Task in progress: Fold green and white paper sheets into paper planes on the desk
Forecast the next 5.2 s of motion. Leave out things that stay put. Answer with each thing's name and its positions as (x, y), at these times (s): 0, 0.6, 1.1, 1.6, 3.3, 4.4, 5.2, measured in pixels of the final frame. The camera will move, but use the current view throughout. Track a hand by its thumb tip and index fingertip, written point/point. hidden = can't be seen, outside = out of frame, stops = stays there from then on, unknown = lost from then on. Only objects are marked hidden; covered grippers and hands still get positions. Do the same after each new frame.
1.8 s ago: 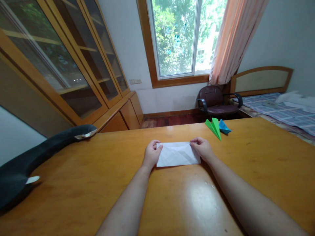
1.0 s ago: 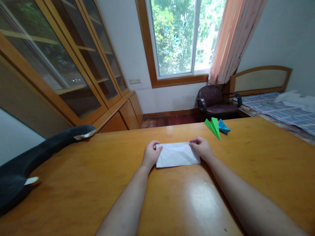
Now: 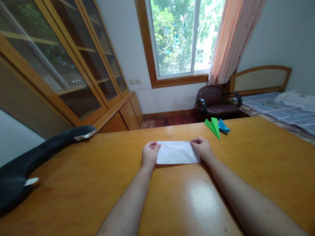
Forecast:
left hand: (161, 144)/(157, 144) (159, 146)/(158, 145) (160, 150)/(163, 152) (159, 151)/(162, 154) (172, 158)/(165, 154) stops

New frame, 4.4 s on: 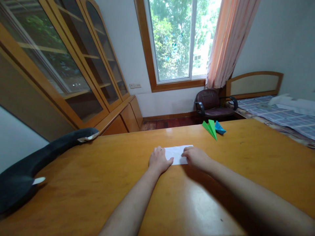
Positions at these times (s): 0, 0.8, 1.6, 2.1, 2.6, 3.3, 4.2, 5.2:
white paper sheet: (176, 155) (173, 155) (176, 154) (174, 155) (173, 156) (173, 155) (169, 141) (174, 149)
left hand: (172, 158)/(165, 154) (170, 157)/(165, 154) (179, 156)/(166, 152) (167, 162)/(160, 149) (152, 150)/(148, 144) (162, 152)/(157, 142) (163, 152)/(166, 152) (163, 160)/(167, 153)
right hand: (188, 159)/(183, 161) (177, 147)/(174, 139) (180, 151)/(182, 143) (180, 151)/(182, 143) (180, 152)/(181, 143) (182, 151)/(181, 144) (183, 150)/(179, 137) (185, 156)/(180, 150)

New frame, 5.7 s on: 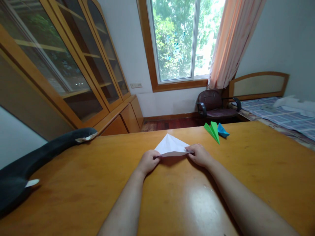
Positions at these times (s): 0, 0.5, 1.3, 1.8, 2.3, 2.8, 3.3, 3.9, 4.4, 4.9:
white paper sheet: (172, 147) (172, 150) (172, 152) (174, 152) (173, 153) (174, 153) (174, 153) (175, 152) (174, 148) (174, 152)
left hand: (160, 158)/(162, 162) (160, 155)/(160, 158) (166, 158)/(166, 153) (172, 161)/(174, 152) (168, 160)/(164, 150) (170, 161)/(167, 148) (164, 156)/(165, 146) (162, 151)/(163, 145) (161, 150)/(162, 147) (164, 151)/(165, 150)
right hand: (189, 154)/(184, 152) (189, 152)/(189, 157) (185, 154)/(181, 152) (177, 159)/(172, 154) (182, 158)/(180, 148) (183, 156)/(181, 146) (184, 153)/(182, 142) (186, 149)/(183, 140) (189, 149)/(183, 142) (185, 149)/(183, 149)

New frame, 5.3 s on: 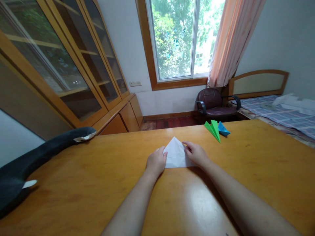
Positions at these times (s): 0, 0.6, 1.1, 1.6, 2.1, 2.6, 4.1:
white paper sheet: (175, 155) (176, 157) (175, 157) (164, 160) (163, 161) (164, 162) (164, 141)
left hand: (166, 152)/(166, 149) (173, 159)/(173, 152) (177, 162)/(173, 151) (164, 156)/(166, 153) (171, 158)/(169, 150) (178, 167)/(176, 154) (165, 150)/(168, 150)
right hand: (186, 148)/(182, 144) (178, 156)/(176, 154) (178, 159)/(176, 150) (176, 168)/(171, 170) (182, 154)/(179, 155) (182, 154)/(178, 154) (188, 150)/(182, 146)

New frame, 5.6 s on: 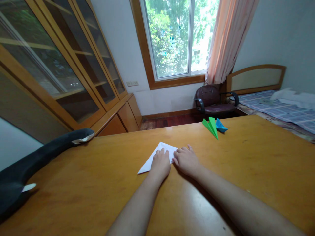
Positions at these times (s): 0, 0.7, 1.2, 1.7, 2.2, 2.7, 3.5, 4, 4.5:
white paper sheet: (166, 154) (164, 160) (167, 162) (167, 163) (174, 168) (173, 175) (176, 172) stops
left hand: (168, 158)/(168, 154) (170, 158)/(171, 151) (176, 165)/(179, 155) (178, 165)/(178, 153) (175, 160)/(170, 152) (172, 157)/(170, 154) (173, 153)/(172, 152) stops
right hand: (173, 159)/(175, 158) (179, 155)/(176, 156) (184, 150)/(180, 152) (185, 149)/(182, 148) (179, 153)/(176, 146) (176, 153)/(174, 149) (174, 152)/(174, 154) stops

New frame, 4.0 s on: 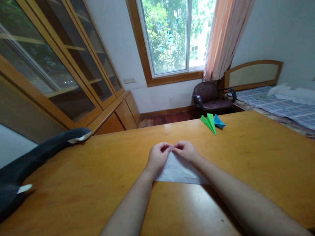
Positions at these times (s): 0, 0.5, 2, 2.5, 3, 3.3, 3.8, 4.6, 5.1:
white paper sheet: (175, 168) (175, 168) (179, 166) (179, 166) (179, 166) (180, 166) (169, 154) (167, 148) (167, 146)
left hand: (171, 148)/(172, 148) (171, 148)/(172, 147) (173, 153)/(177, 147) (173, 154)/(175, 145) (174, 155)/(176, 147) (175, 156)/(177, 148) (169, 151)/(166, 147) (175, 153)/(163, 142) (162, 144)/(164, 140)
right hand: (171, 149)/(172, 151) (171, 149)/(172, 151) (179, 148)/(179, 146) (179, 148)/(177, 147) (179, 149)/(178, 148) (179, 149)/(177, 148) (180, 149)/(176, 149) (182, 150)/(180, 152) (175, 151)/(173, 151)

